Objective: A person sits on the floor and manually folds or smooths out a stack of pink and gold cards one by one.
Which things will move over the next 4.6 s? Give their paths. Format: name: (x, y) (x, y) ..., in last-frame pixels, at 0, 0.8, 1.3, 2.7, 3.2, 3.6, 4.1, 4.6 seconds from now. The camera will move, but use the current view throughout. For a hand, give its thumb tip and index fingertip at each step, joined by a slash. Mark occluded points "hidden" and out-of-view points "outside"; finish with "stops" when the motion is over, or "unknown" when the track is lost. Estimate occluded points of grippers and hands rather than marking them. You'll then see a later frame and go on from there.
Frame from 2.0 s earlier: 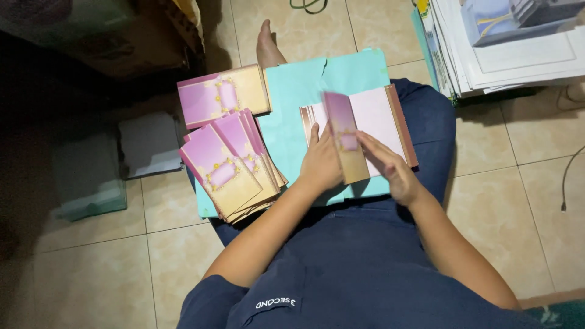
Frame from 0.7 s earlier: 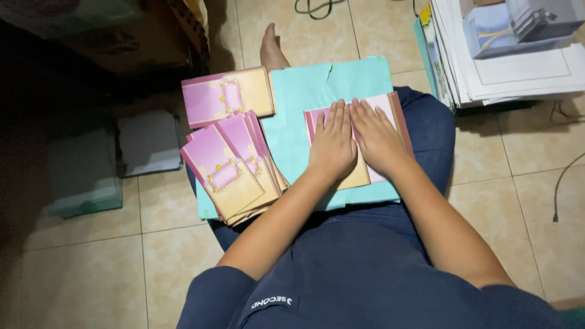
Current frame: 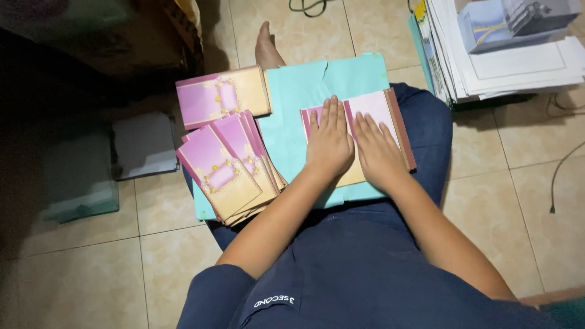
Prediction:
pink and gold card: (333, 144) (330, 149) (329, 156) (236, 161) stops
pink and gold card: (369, 108) (369, 108) (369, 108) (369, 108) (369, 108) (369, 108) (369, 108) (387, 120)
left hand: (345, 134)/(340, 105) (355, 206)/(360, 157) (343, 197)/(349, 169) unknown
right hand: (360, 145)/(353, 120) (370, 125)/(360, 116) (369, 127)/(361, 119) (366, 125)/(362, 116) (366, 126)/(366, 116) (365, 127)/(365, 117) (394, 133)/(405, 114) (389, 140)/(372, 123)

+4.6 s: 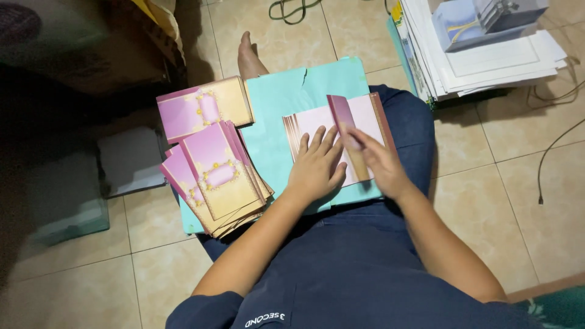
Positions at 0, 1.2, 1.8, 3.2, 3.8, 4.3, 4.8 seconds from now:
pink and gold card: (346, 143) (319, 153) (320, 153) (317, 154) (318, 153) (318, 152) (309, 180)
left hand: (342, 166)/(343, 137) (326, 141)/(324, 113) (325, 142)/(322, 113) (328, 135)/(320, 107) (329, 134)/(321, 106) (327, 135)/(320, 108) (317, 213)/(332, 185)
right hand: (368, 148)/(351, 131) (339, 139)/(331, 115) (340, 138)/(330, 115) (351, 169)/(337, 146) (352, 167)/(342, 143) (342, 143)/(334, 119) (350, 153)/(339, 132)

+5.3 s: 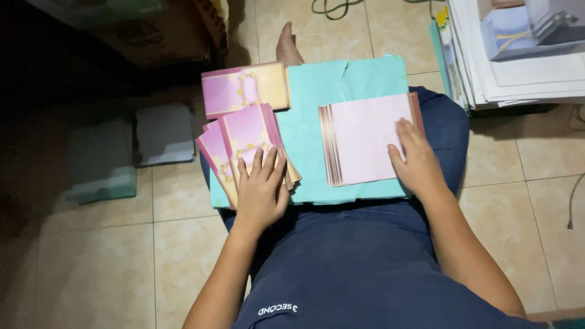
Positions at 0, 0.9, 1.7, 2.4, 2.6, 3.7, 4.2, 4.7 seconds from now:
pink and gold card: (371, 139) (365, 133) (351, 140) (351, 142) (352, 142) (352, 153) (262, 140) (262, 153)
pink and gold card: hidden (416, 101) (416, 101) (416, 101) (416, 101) (416, 101) (416, 101) (399, 126)
left hand: (285, 184)/(288, 156) (344, 128)/(346, 106) (360, 132)/(359, 103) (361, 128)/(359, 100) (362, 128)/(358, 101) (367, 199)/(375, 158) (282, 182)/(292, 158) (376, 159)/(378, 130)
right hand: (390, 149)/(397, 124) (376, 155)/(373, 133) (372, 127)/(361, 102) (378, 148)/(372, 123) (383, 165)/(374, 139) (388, 112)/(378, 92) (409, 140)/(433, 123) (406, 149)/(433, 128)

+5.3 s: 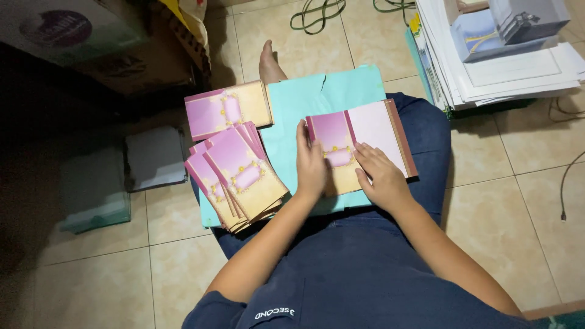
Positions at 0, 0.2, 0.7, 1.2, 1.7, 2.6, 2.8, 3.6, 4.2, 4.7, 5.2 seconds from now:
pink and gold card: (335, 154) (330, 150) (331, 151) (332, 153) (332, 156) (330, 154) (325, 172) (236, 173) stops
pink and gold card: (371, 128) (371, 128) (371, 128) (371, 128) (371, 128) (371, 128) (371, 128) (371, 128) (371, 128) (332, 158) (326, 156)
left hand: (320, 142)/(307, 119) (346, 137)/(343, 114) (346, 143)/(341, 115) (348, 140)/(342, 112) (343, 139)/(338, 114) (345, 154)/(344, 124) (342, 217)/(350, 170) (289, 197)/(279, 170) (353, 166)/(352, 137) (325, 153)/(321, 125) (344, 147)/(343, 121)
right hand: (357, 170)/(353, 150) (364, 165)/(353, 147) (360, 151)/(350, 128) (356, 148)/(350, 122) (353, 137)/(344, 115) (363, 167)/(354, 146) (369, 161)/(356, 147) (362, 164)/(361, 148) (371, 158)/(406, 135) (357, 173)/(347, 154) (359, 154)/(347, 130)

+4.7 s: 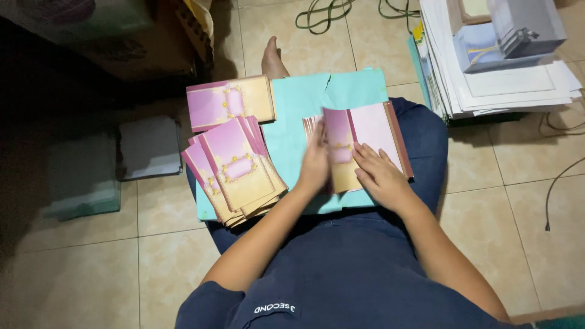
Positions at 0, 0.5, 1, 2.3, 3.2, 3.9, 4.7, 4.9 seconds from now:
pink and gold card: (340, 151) (333, 149) (333, 148) (338, 145) (249, 150) (240, 162) stops
pink and gold card: (371, 128) (371, 128) (371, 128) (371, 128) (371, 128) (371, 128) (333, 145) (333, 146)
left hand: (328, 148)/(326, 120) (347, 143)/(348, 117) (345, 140)/(343, 113) (354, 146)/(350, 120) (283, 192)/(294, 173) (356, 152)/(353, 127) (352, 140)/(348, 112) (346, 141)/(347, 115)
right hand: (359, 170)/(350, 150) (363, 151)/(351, 126) (367, 160)/(354, 135) (360, 130)/(354, 105) (383, 154)/(408, 139) (387, 157)/(405, 137) (364, 164)/(352, 142) (360, 146)/(350, 122)

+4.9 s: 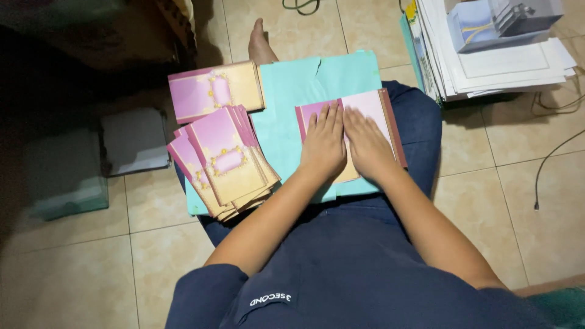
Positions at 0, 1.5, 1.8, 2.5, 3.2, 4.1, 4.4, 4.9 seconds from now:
pink and gold card: (327, 143) (331, 144) (331, 142) (331, 144) (332, 143) (231, 159) stops
pink and gold card: (367, 105) (367, 105) (367, 105) (367, 105) (367, 105) (367, 105) (367, 105) (370, 130)
left hand: (339, 135)/(340, 109) (339, 129)/(336, 100) (340, 129)/(337, 101) (343, 129)/(341, 100) (347, 138)/(344, 110) (266, 181)/(272, 160) (333, 161)/(335, 138) (357, 149)/(360, 126)
right hand: (354, 140)/(344, 116) (362, 163)/(348, 140) (354, 132)/(343, 110) (352, 134)/(349, 109) (361, 143)/(355, 120) (366, 152)/(360, 129) (376, 147)/(377, 123) (409, 138)/(401, 120)

